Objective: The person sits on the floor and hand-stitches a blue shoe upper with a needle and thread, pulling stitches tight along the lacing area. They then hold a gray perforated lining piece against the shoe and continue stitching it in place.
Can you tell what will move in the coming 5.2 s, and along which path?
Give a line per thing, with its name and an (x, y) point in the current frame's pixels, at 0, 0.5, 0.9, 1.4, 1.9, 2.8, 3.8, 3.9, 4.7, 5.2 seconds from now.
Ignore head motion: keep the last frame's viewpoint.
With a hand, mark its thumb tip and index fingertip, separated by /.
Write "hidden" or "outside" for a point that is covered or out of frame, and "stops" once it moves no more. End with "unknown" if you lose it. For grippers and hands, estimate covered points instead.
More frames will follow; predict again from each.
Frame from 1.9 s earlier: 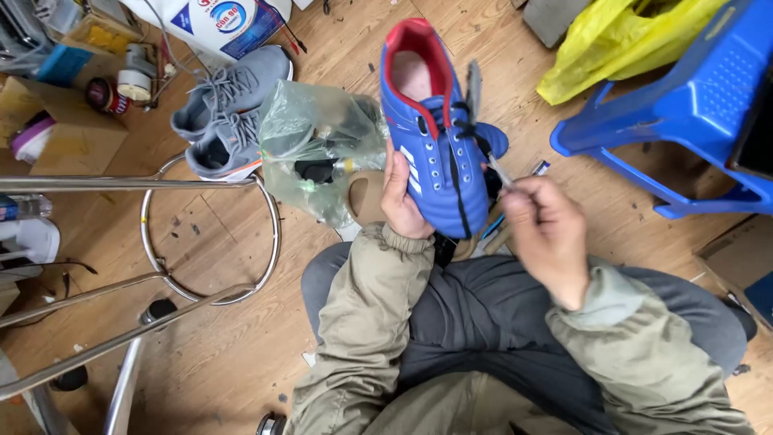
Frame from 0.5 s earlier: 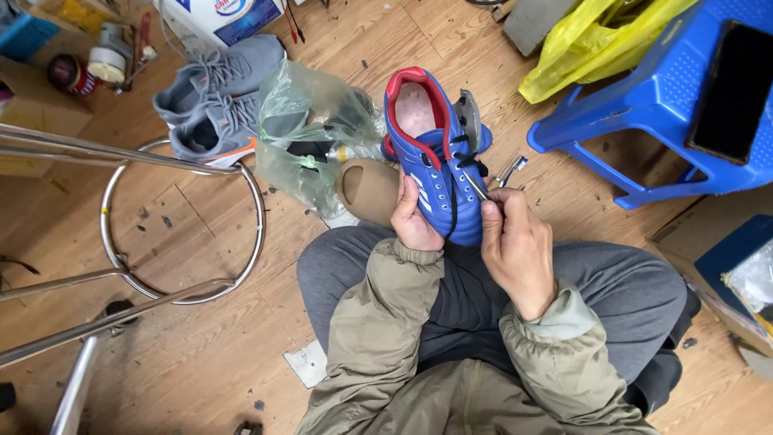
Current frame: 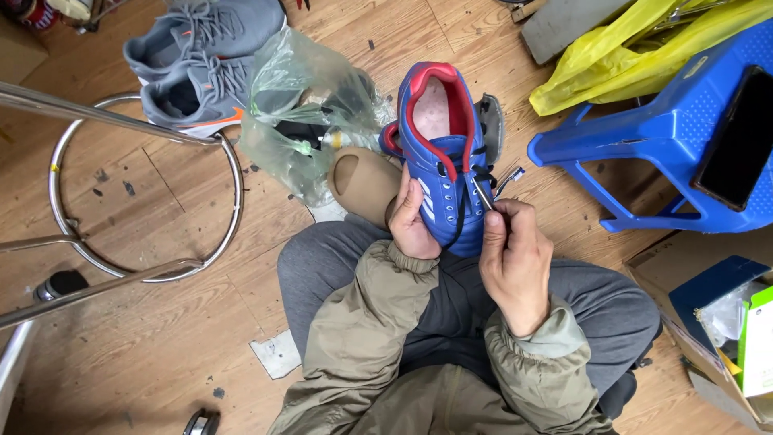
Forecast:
thin metal tweezers-like tool: (483, 197) (484, 193) (486, 199) (482, 195) (482, 195) (482, 199) (491, 201) (487, 201) (490, 209) (488, 213)
right hand: (494, 213)/(492, 209) (488, 207)/(490, 207) (495, 216)/(490, 207) (487, 217)/(484, 202) (484, 219)/(486, 207) (481, 219)/(488, 212) (492, 222)/(500, 209) (485, 221)/(493, 215) (507, 223)/(494, 214) (508, 225)/(495, 215)

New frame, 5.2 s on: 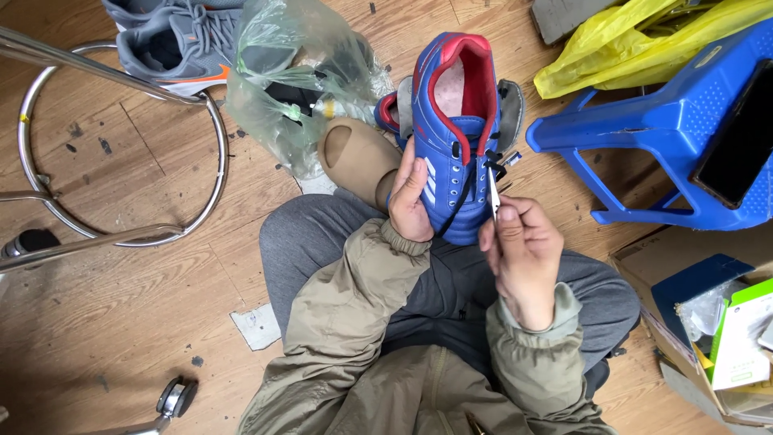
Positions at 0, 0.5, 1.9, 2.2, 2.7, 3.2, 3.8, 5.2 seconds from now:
blue shoe with red collar and loose gray sole: (455, 139) (454, 145) (480, 144) (467, 148) (467, 141) (467, 134) (462, 135) (460, 136)
thin metal tweezers-like tool: (493, 193) (495, 197) (494, 202) (495, 193) (499, 199) (504, 185) (500, 181) (501, 176)
left hand: (429, 154)/(429, 119) (423, 166)/(422, 130) (476, 188)/(452, 132) (447, 175)/(441, 129) (444, 160)/(440, 112) (445, 157)/(443, 109) (440, 155)/(443, 111) (442, 159)/(428, 116)
right hand: (512, 207)/(499, 195) (499, 217)/(492, 203) (491, 205)/(490, 203) (511, 220)/(505, 210) (513, 224)/(513, 217) (515, 206)/(515, 197) (506, 202)/(520, 189) (502, 196)/(508, 189)

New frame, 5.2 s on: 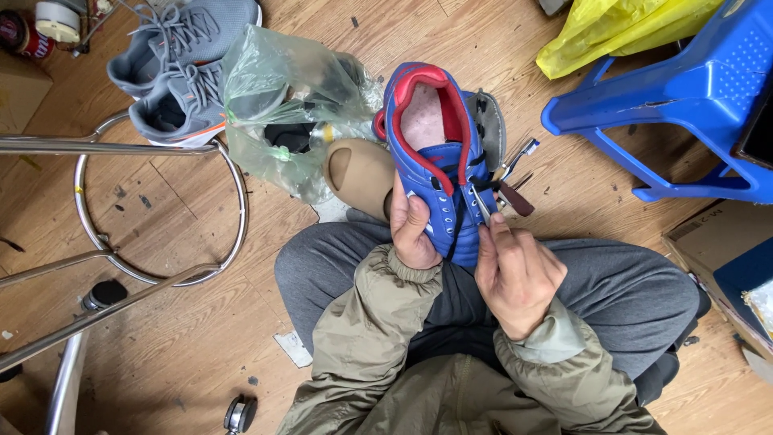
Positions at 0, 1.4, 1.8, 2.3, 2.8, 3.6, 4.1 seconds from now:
right hand: (485, 227)/(491, 219) (480, 229)/(488, 216) (487, 231)/(493, 217) (487, 230)/(493, 219) (484, 229)/(492, 222) (504, 229)/(488, 222) (501, 230)/(487, 227)

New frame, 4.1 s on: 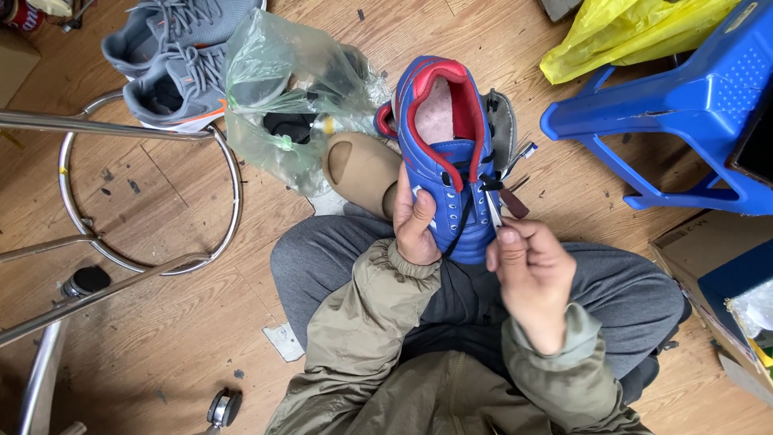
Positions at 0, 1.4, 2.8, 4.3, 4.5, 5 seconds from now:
thin metal tweezers-like tool: (493, 211) (489, 208) (489, 207) (492, 212) (502, 207) (512, 190)
left hand: (427, 187)/(410, 148) (427, 190)/(412, 146) (435, 186)/(419, 141) (427, 188)/(412, 150) (433, 221)/(438, 161) (432, 163)/(446, 137)
right hand: (508, 229)/(494, 225) (496, 229)/(491, 222) (493, 230)/(494, 227) (498, 234)/(492, 226) (509, 231)/(508, 226) (517, 209)/(519, 207)

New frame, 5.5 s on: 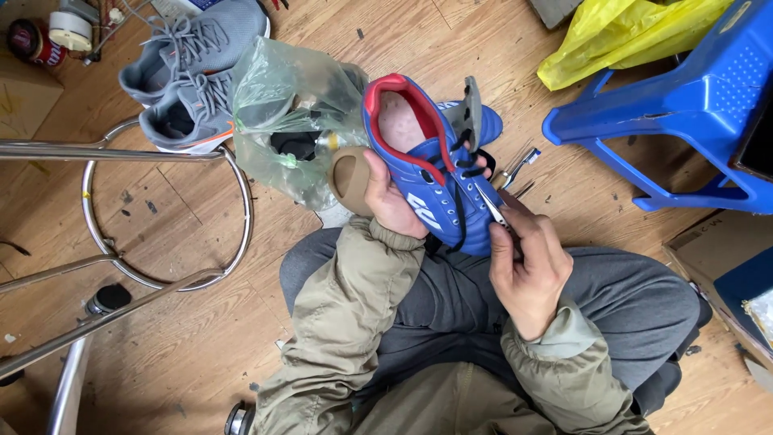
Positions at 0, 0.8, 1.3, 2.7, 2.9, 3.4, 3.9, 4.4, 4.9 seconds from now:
left hand: (368, 155)/(427, 118) (373, 160)/(430, 136) (375, 150)/(434, 143) (377, 153)/(430, 151) (380, 153)/(433, 156) (377, 157)/(429, 154) (376, 151)/(427, 154) (374, 144)/(434, 149) (376, 147)/(430, 145)
right hand: (495, 223)/(499, 211) (487, 226)/(494, 216) (488, 229)/(493, 218) (496, 234)/(501, 226) (490, 234)/(500, 231) stops

